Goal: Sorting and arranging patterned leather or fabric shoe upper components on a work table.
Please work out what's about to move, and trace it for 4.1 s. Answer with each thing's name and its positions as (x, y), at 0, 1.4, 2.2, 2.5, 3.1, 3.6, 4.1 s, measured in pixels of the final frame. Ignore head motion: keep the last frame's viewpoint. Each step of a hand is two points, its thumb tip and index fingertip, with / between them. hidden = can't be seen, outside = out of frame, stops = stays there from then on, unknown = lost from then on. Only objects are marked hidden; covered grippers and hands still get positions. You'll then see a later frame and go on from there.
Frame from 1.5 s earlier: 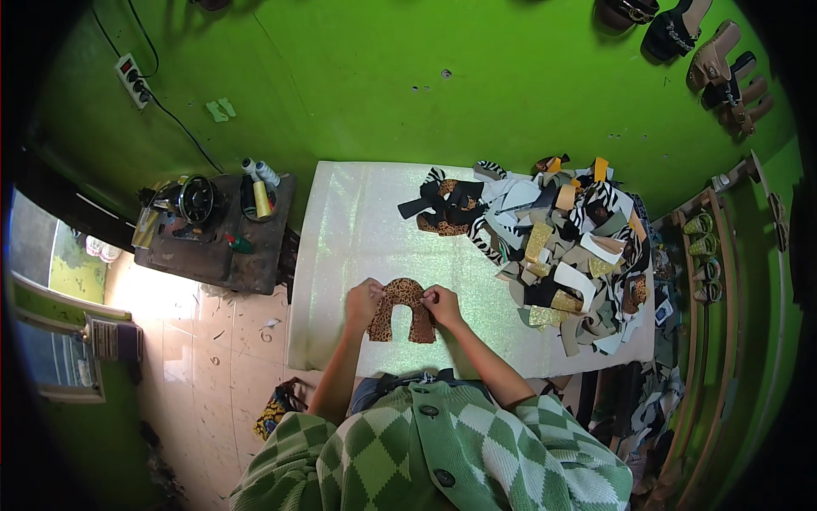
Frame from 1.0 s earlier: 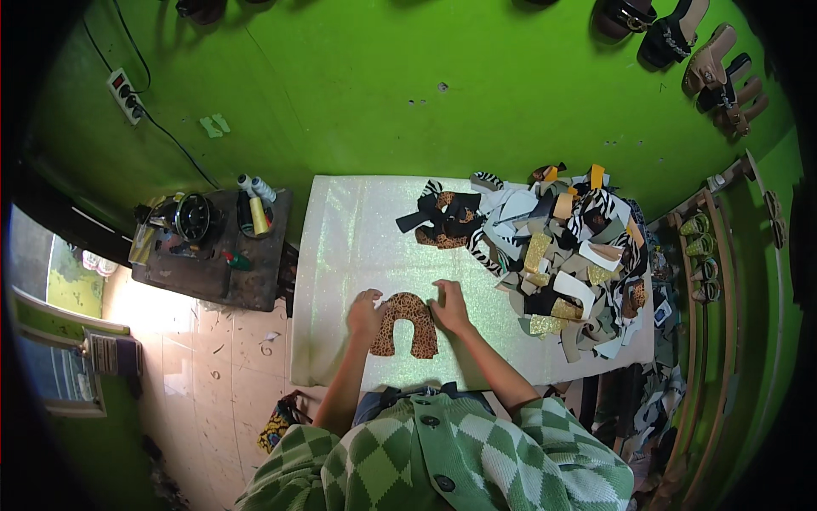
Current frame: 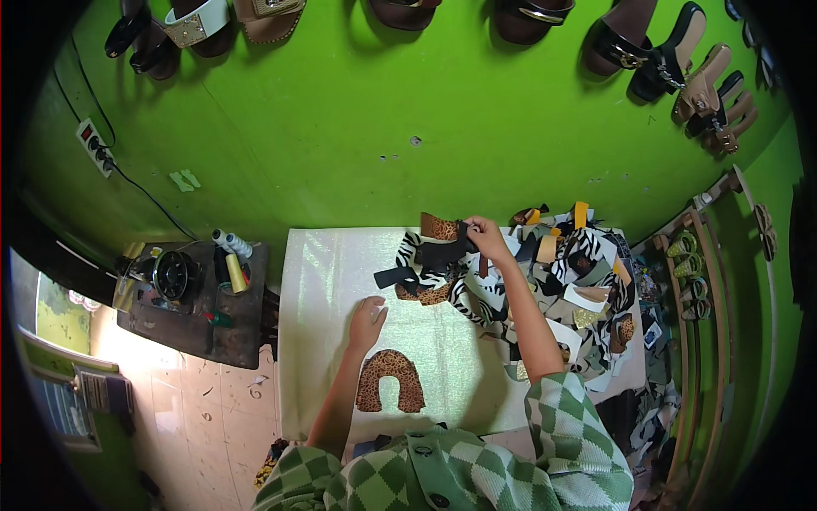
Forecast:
squared leopard-print U piece: (428, 294) (377, 255) (455, 322) (431, 326) (398, 303) (399, 300) (443, 338)
black crossed strap piece: (406, 272) hidden (452, 340) (443, 343) (435, 334) (432, 271) (403, 276)
leopard-print strip: (439, 227) (456, 245) (463, 386) (463, 386) (454, 356) (417, 326) (382, 296)
left hand: (384, 309)/(381, 301) (377, 257)/(377, 262) (454, 322)/(451, 311) (431, 316)/(432, 301) (393, 300)/(396, 282) (387, 304)/(388, 285) (427, 342)/(435, 332)
right hand: (464, 233)/(462, 230) (475, 250)/(477, 248) (515, 308)/(515, 305) (499, 295)/(495, 292) (440, 365)/(464, 329) (437, 295)/(462, 256) (455, 356)/(455, 341)

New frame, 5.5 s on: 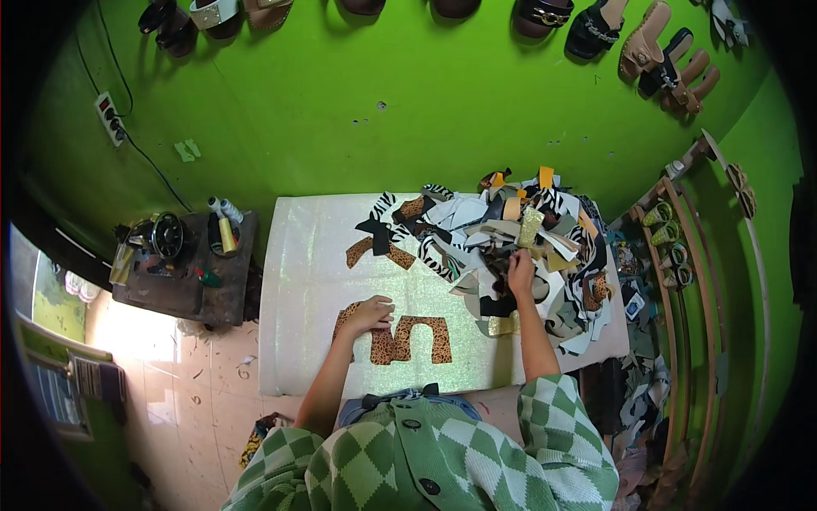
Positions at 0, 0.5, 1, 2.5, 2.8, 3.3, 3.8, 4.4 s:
heap of mixed leather cutouts: (526, 255) (523, 253) (525, 256) (552, 223) (551, 217) (541, 238) (558, 220) (547, 235)
left hand: (392, 309)/(390, 303) (393, 304)/(394, 302) (375, 301)/(377, 299) (465, 197)/(468, 185) (459, 187)/(462, 169) (493, 219)/(485, 202) (471, 160)/(478, 147) (490, 209)/(485, 190)
right hand: (511, 257)/(513, 258) (484, 237)/(480, 242) (502, 271)/(502, 262) (594, 222)/(599, 220) (587, 210)/(592, 205) (567, 274)/(562, 256) (597, 235)/(604, 225) (608, 231)/(606, 223)

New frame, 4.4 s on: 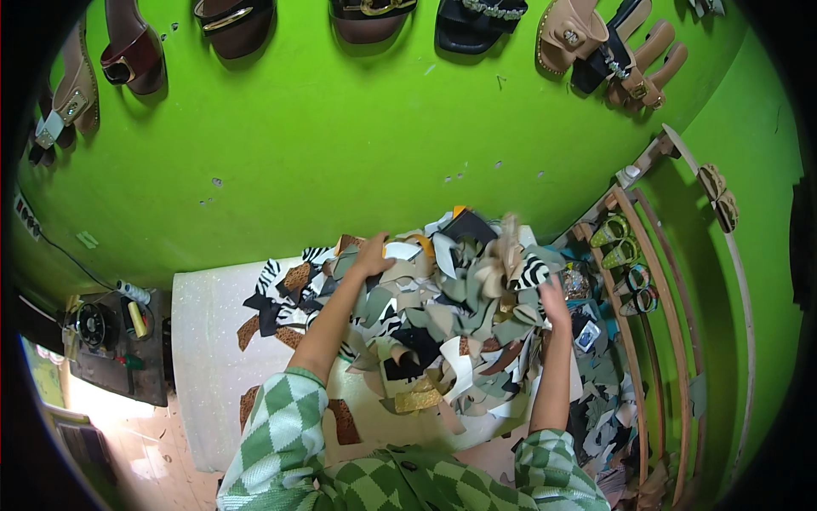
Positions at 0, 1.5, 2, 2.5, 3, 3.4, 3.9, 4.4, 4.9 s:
heap of mixed leather cutouts: (444, 307) (427, 311) (436, 311) (433, 313) (434, 309) (434, 314) (450, 310) stops
left hand: (393, 260)/(385, 237) (371, 280)/(378, 264) (422, 258)/(418, 236) (420, 333)/(422, 319) (401, 300)/(405, 278) (411, 289)/(416, 272) (418, 302)/(421, 284) (453, 293)/(432, 260) (452, 293)/(445, 282)
right hand: (538, 277)/(538, 264) (425, 274)/(414, 268) (453, 296)/(450, 298) (465, 329)/(461, 330) (487, 252)/(479, 240) (452, 278)/(448, 251) (517, 333)/(505, 325) (512, 358)/(513, 350) (504, 353)/(507, 343)

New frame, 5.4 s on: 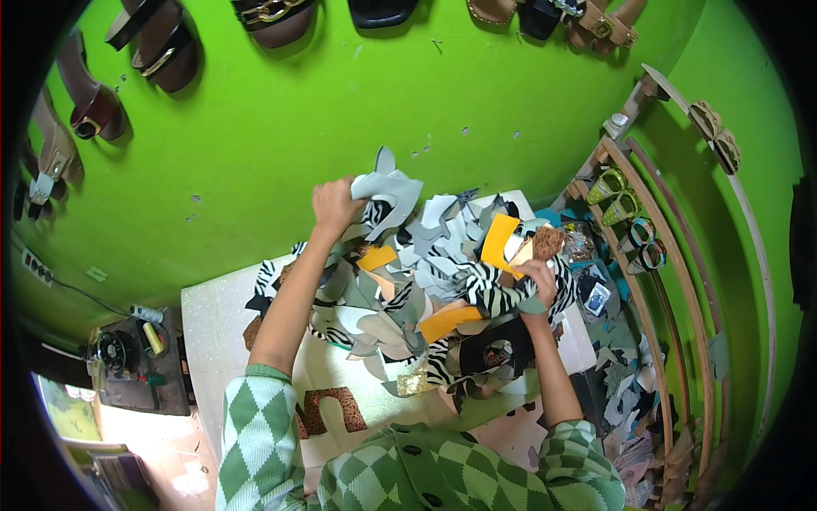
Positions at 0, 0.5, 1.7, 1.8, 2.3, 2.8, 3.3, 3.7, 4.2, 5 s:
heap of mixed leather cutouts: (428, 291) (416, 291) (432, 293) (432, 295) (454, 296) (449, 304) (446, 296) (459, 295) (444, 292) (448, 290)
left hand: (364, 203)/(357, 187) (342, 273)/(347, 253) (463, 350)/(440, 312) (472, 350)/(443, 312) (449, 316)/(437, 297) (369, 269)/(343, 255) (390, 307)/(370, 272) (422, 321)/(413, 294) (434, 296)/(424, 288) (489, 296)/(483, 267)
right hand: (509, 285)/(518, 271) (432, 209)/(426, 186) (513, 300)/(537, 279) (515, 299)/(536, 279) (540, 274)/(546, 252) (453, 198)/(451, 176) (482, 269)/(485, 235) (519, 352)/(537, 334) (499, 362)/(515, 343) (490, 351)/(510, 333)

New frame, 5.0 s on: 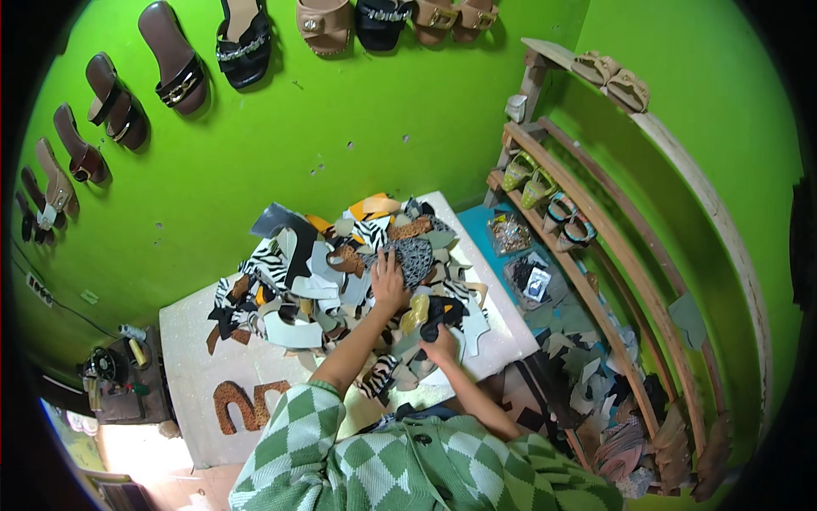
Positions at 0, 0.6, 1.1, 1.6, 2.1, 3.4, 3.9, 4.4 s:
heap of mixed leather cutouts: (368, 287) (361, 288) (353, 294) (353, 288) (353, 287) (362, 286) (355, 289) (340, 295)
left hand: (408, 290)/(397, 263) (292, 235)/(290, 219) (299, 317)/(301, 291) (392, 352)/(366, 313) (386, 339)/(365, 311) (427, 356)/(409, 345) (396, 354)/(388, 359) (334, 360)/(336, 354)
right hand: (417, 343)/(440, 325) (428, 317)/(431, 299) (340, 201)/(346, 176) (385, 295)/(392, 253) (424, 331)/(422, 307) (436, 296)/(439, 291) (434, 302)/(437, 294) (369, 361)/(352, 333)

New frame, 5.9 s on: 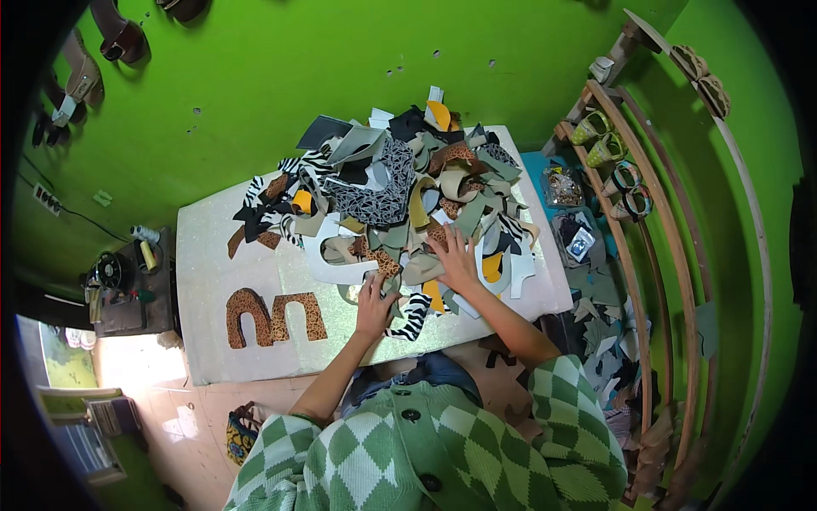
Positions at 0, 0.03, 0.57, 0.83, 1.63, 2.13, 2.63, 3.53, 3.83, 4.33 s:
left hand: (391, 312)/(398, 296) (391, 313)/(398, 297) (416, 310)/(412, 290) (441, 306)/(434, 275) (424, 267)/(416, 251) (453, 290)/(450, 267) (448, 286)/(432, 254) (446, 282)/(437, 251) (444, 283)/(438, 252) (417, 232)/(415, 218)
right hand: (440, 273)/(432, 235) (441, 268)/(433, 234) (475, 180)/(464, 172) (466, 222)/(444, 192) (487, 221)/(480, 215) (464, 168)/(457, 149) (451, 188)/(437, 136) (447, 68)/(438, 59) (438, 192)/(419, 152) (491, 212)/(489, 197)

